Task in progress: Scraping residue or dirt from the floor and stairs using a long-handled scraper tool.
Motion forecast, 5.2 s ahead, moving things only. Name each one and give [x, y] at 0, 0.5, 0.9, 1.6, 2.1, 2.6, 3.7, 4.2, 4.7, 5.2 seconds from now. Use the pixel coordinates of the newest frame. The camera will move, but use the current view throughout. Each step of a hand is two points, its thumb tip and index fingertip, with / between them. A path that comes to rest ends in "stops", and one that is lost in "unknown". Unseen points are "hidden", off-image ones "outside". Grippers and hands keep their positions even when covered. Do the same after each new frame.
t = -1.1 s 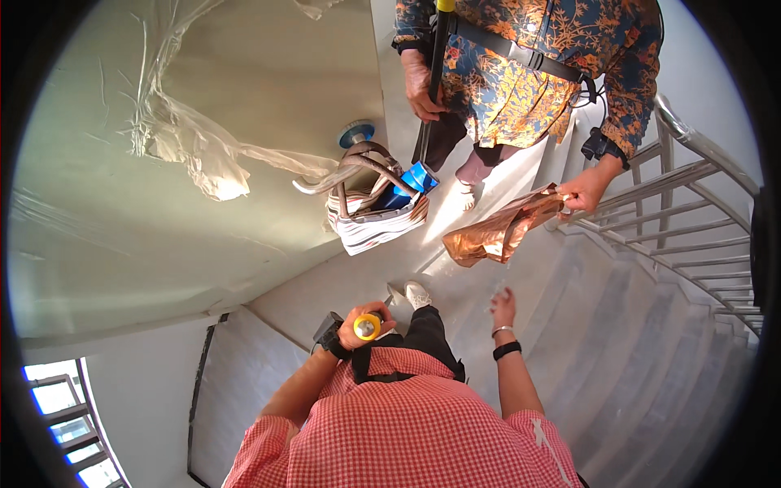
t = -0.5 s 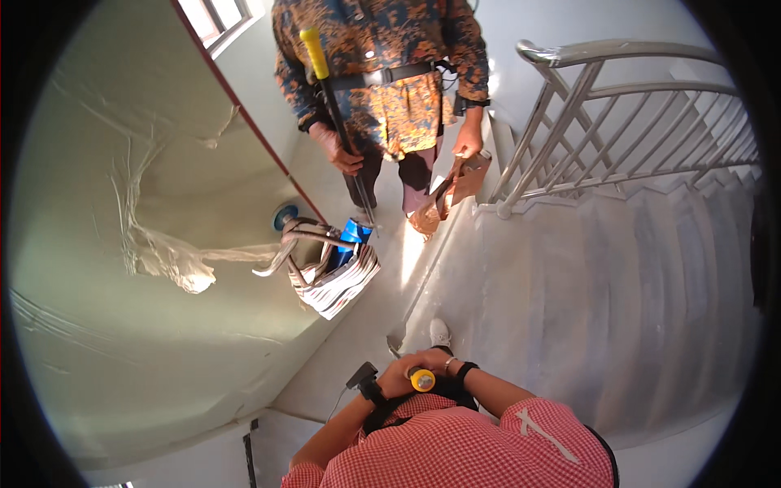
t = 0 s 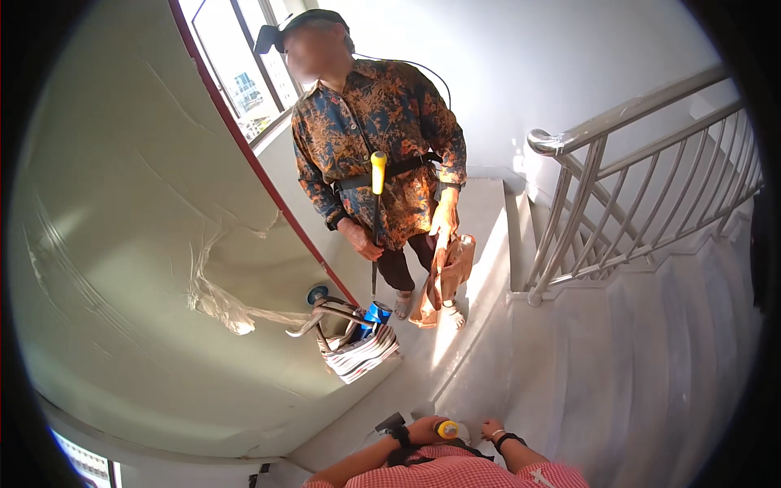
long-handled scraper with yellow grip: [439, 426] [471, 404] [484, 414] [482, 418] [488, 427] [488, 418] [482, 423] [488, 427] stops
left hand: [450, 437]/[451, 428] [472, 415]/[481, 401] [465, 409]/[473, 392] [409, 395]/[405, 385] [413, 420]/[412, 418] [410, 417]/[409, 415] [405, 420]/[403, 417] [410, 423]/[408, 419] stops
right hand: [481, 425]/[479, 426] [504, 414]/[499, 415] [474, 408]/[466, 408] [488, 413]/[481, 414] [486, 423]/[479, 422] [488, 408]/[483, 406] [484, 417]/[483, 413] [489, 422]/[489, 418] stops

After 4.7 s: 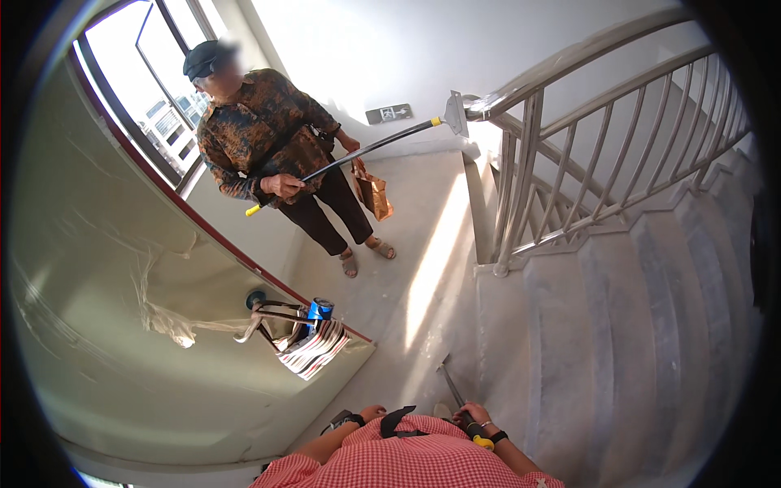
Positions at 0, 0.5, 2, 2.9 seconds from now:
long-handled scraper with yellow grip: [464, 412] [464, 414] [454, 421] [451, 430]
left hand: [387, 414]/[384, 410] [389, 415]/[386, 411] [386, 398]/[386, 394] [382, 398]/[383, 394]
right hand: [464, 408]/[462, 407] [465, 409]/[463, 408] [457, 417]/[452, 419] [454, 425]/[446, 428]

